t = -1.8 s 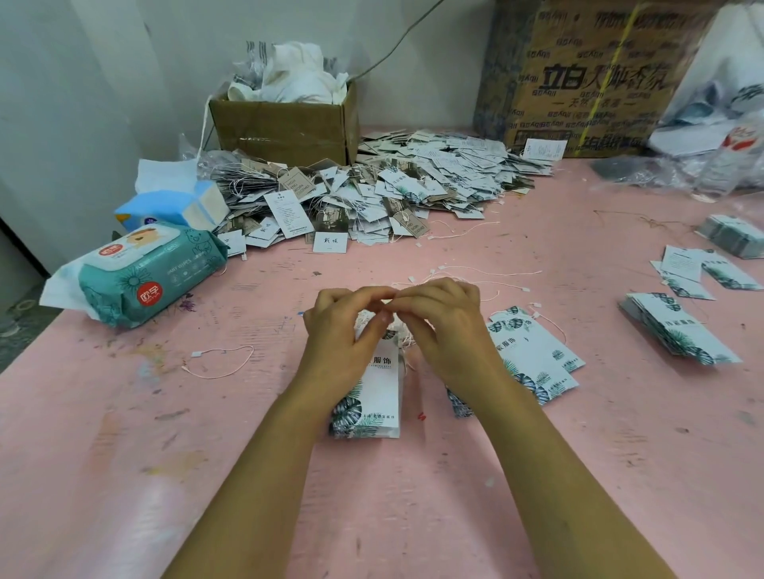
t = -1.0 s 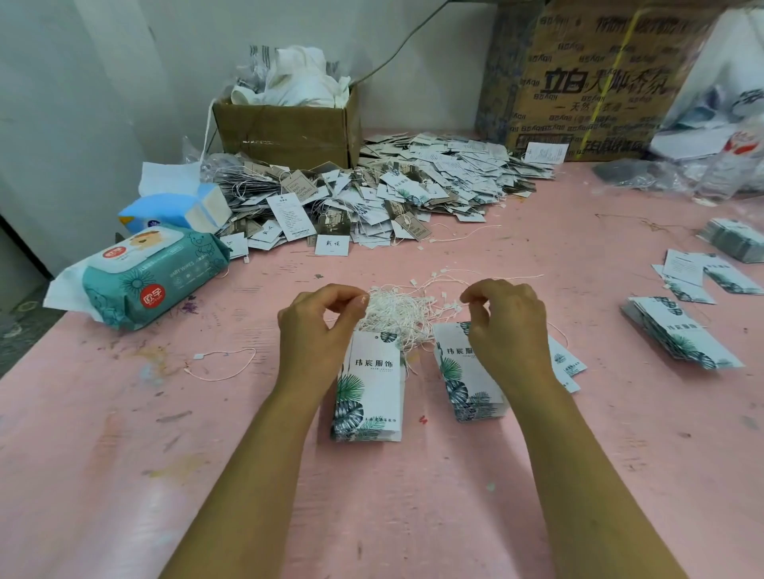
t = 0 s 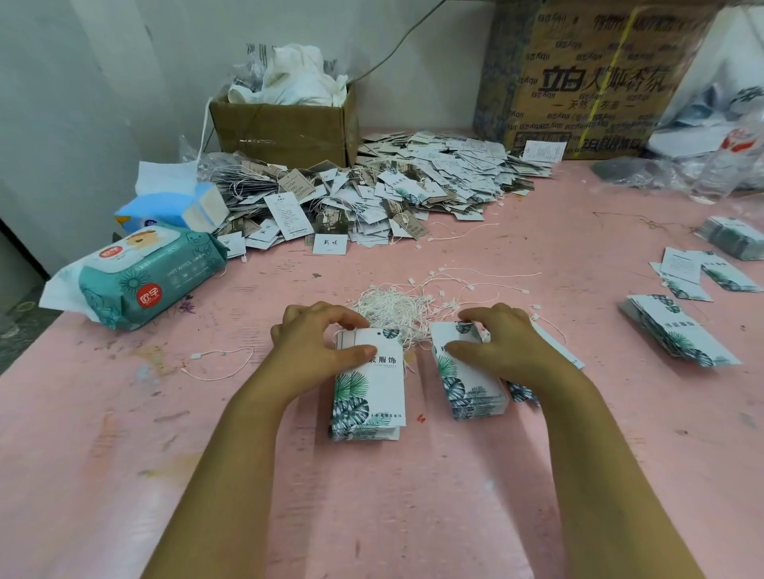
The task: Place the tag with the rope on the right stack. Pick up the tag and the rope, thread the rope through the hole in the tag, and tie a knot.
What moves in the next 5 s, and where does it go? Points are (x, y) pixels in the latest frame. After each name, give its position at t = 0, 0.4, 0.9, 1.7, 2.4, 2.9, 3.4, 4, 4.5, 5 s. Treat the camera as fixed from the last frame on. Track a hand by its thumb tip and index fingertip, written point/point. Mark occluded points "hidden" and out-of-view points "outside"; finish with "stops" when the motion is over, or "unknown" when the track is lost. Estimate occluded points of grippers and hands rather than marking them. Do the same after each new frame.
long white leaf-print tag: (370, 378) (374, 365) (381, 354) (411, 369) (406, 368) (413, 364) (405, 356) (405, 337) (398, 344) (398, 345)
short white leaf-print tag: (461, 358) (462, 346) (436, 344) (413, 349) (411, 354) (417, 355) (410, 348) (411, 326) (404, 337) (405, 340)
thin white string: hidden hidden hidden (420, 301) (407, 300) (400, 308) (403, 308) (412, 285) (415, 288) (409, 290)
left hand: (379, 348)/(373, 326) (371, 333)/(373, 312) (378, 315)/(385, 288) (405, 324)/(405, 295) (385, 303)/(403, 291) (403, 316)/(407, 315) (386, 309)/(394, 316) (351, 282)/(350, 284) (373, 293)/(375, 282) (392, 297)/(392, 292)
right hand: (448, 341)/(455, 307) (454, 311)/(462, 299) (449, 293)/(450, 302) (423, 306)/(420, 309) (414, 310)/(411, 312) (400, 314)/(403, 310) (420, 304)/(413, 307) (468, 288)/(458, 285) (465, 283)/(455, 269) (428, 292)/(430, 275)

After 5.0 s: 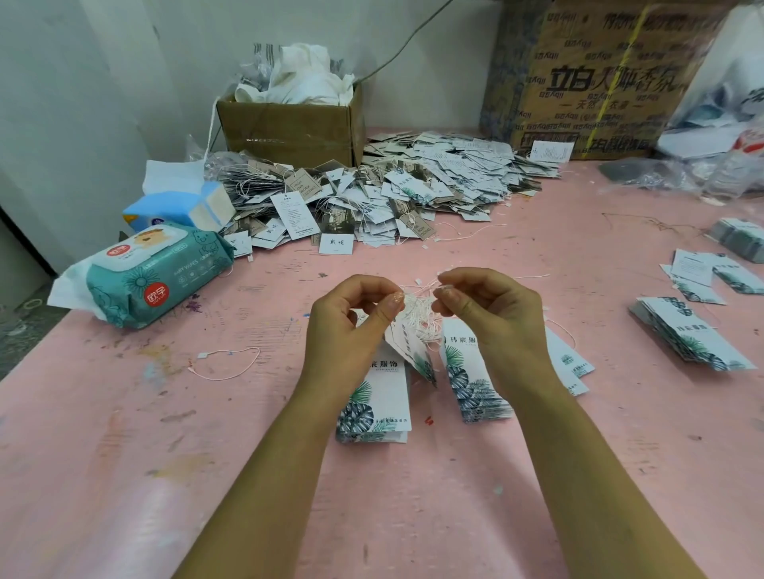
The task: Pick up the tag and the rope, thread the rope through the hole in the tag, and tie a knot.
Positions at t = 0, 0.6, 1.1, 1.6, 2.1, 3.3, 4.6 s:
long white leaf-print tag: (408, 346) (416, 349) (419, 347) (423, 350) (423, 352) (422, 352) (425, 320)
short white leaf-print tag: (415, 341) (421, 346) (425, 343) (429, 345) (430, 349) (429, 348) (431, 313)
thin white string: (419, 291) (419, 301) (419, 301) (421, 304) (421, 307) (423, 316) hidden
left hand: (401, 298)/(402, 292) (413, 303)/(416, 303) (412, 301)/(417, 298) (414, 308)/(420, 308) (417, 309)/(420, 314) (422, 316)/(429, 308) (404, 298)/(426, 298)
right hand: (438, 293)/(440, 276) (423, 302)/(425, 291) (420, 309)/(425, 288) (424, 308)/(425, 293) (423, 309)/(425, 294) (424, 318)/(422, 308) (435, 295)/(440, 281)

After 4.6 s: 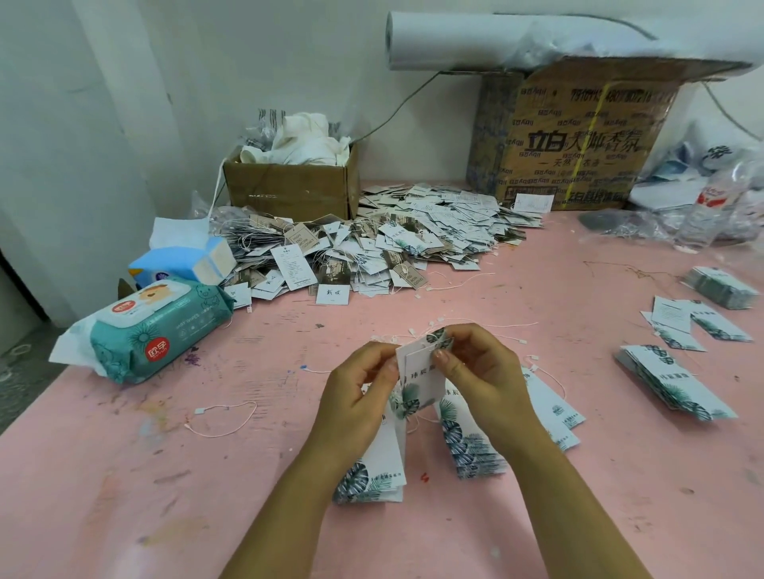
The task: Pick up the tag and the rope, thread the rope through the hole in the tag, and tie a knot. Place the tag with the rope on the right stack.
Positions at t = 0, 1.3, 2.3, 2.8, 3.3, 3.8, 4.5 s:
long white leaf-print tag: (418, 377) (528, 381) hidden hidden hidden hidden hidden
short white leaf-print tag: (424, 370) (527, 371) hidden hidden hidden hidden hidden
thin white string: hidden hidden (405, 365) (404, 354) (426, 343) (443, 335) (415, 380)
left hand: (398, 356)/(418, 355) (410, 380)/(405, 357) (398, 357)/(406, 351) (398, 350)/(404, 339) (408, 349)/(410, 361) (397, 366)/(400, 371) (417, 382)/(416, 378)
right hand: (427, 352)/(431, 340) (546, 353)/(537, 331) (402, 365)/(391, 354) (406, 350)/(407, 350) (442, 330)/(437, 331) (487, 345)/(480, 347) (429, 396)/(405, 356)

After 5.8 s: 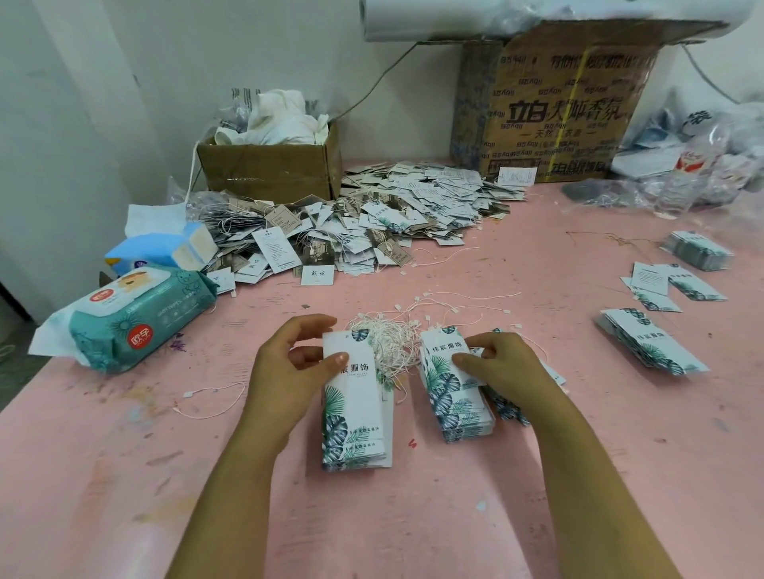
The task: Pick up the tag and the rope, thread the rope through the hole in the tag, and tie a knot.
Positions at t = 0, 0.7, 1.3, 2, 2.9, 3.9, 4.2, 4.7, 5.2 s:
long white leaf-print tag: (351, 394) (381, 383) (394, 388) (393, 389) (391, 392) (396, 398) (397, 399) (390, 412) (387, 388)
short white leaf-print tag: (449, 363) (420, 353) (397, 373) (399, 373) (395, 376) (394, 381) (396, 388) (391, 401) (391, 380)
thin white string: hidden hidden hidden (421, 323) (423, 323) (398, 330) (388, 344) (381, 347) (376, 329)
left hand: (346, 358)/(339, 323) (373, 340)/(370, 321) (390, 359)/(378, 318) (391, 357)/(385, 315) (389, 360)/(388, 316) (373, 338)/(387, 318) (387, 350)/(390, 342) (379, 350)/(385, 354) (349, 330)/(356, 337)
right hand: (453, 353)/(454, 344) (425, 345)/(433, 349) (443, 320)/(431, 306) (422, 323)/(419, 323) (422, 322)/(424, 328) (403, 333)/(403, 338) (389, 343)/(391, 346) (391, 347)/(380, 338) (404, 338)/(388, 323)

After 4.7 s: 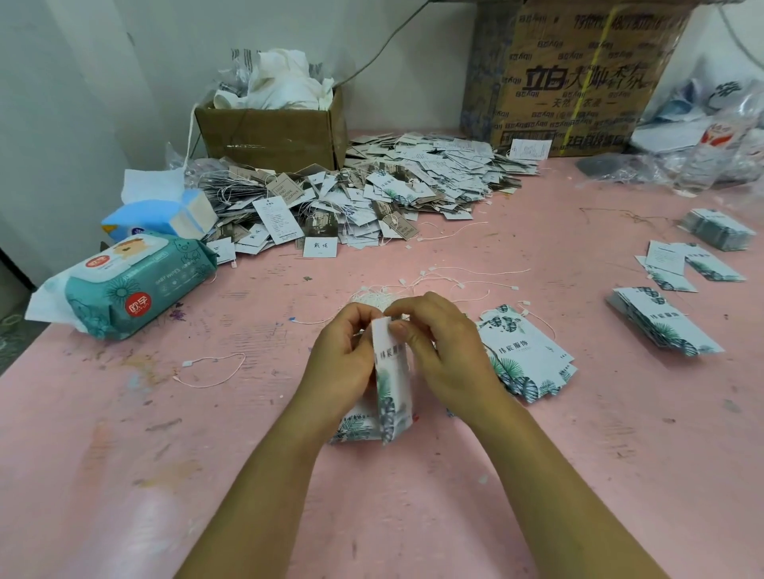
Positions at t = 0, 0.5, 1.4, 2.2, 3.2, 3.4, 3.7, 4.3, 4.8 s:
long white leaf-print tag: (393, 384) (391, 360) (381, 353) (389, 370) (395, 375) (395, 376) (396, 374) (393, 374) (389, 372)
short white leaf-print tag: (395, 370) (397, 348) (385, 341) (393, 363) stops
thin white string: (384, 319) (380, 300) (391, 297) (396, 319) (398, 318) (400, 318) (398, 320) (399, 325) (394, 334)
left hand: (382, 322)/(388, 326) (352, 300)/(359, 307) (346, 299)/(347, 287) (379, 315)/(383, 309) (385, 319)/(390, 318) (392, 322)/(395, 319) (393, 322)/(396, 321) (400, 330)/(401, 325) (396, 336)/(389, 329)
right hand: (395, 319)/(384, 310) (409, 310)/(392, 295) (446, 308)/(430, 300) (413, 320)/(411, 311) (401, 320)/(402, 302) (401, 320)/(401, 304) (400, 322)/(398, 313) (399, 327)/(400, 320) (394, 335)/(393, 328)

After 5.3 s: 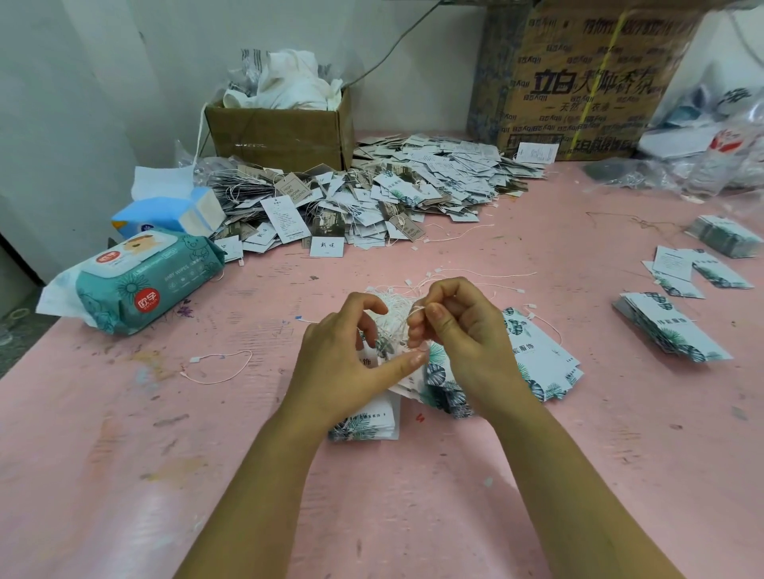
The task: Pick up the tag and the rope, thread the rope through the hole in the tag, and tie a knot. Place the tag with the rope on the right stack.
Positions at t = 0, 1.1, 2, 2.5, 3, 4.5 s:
long white leaf-print tag: (406, 380) (394, 345) hidden hidden hidden hidden
short white leaf-print tag: (415, 376) (396, 335) (512, 352) hidden hidden hidden
thin white string: hidden hidden hidden (386, 325) (411, 319) (446, 292)
left hand: (428, 355)/(392, 311) (387, 306)/(367, 290) (380, 335)/(388, 321) (381, 323)/(390, 314) (387, 324)/(388, 325) (373, 326)/(373, 324)
right hand: (424, 307)/(422, 309) (411, 320)/(401, 312) (522, 336)/(521, 351) (408, 331)/(404, 294) (425, 310)/(424, 315) (473, 292)/(469, 287)

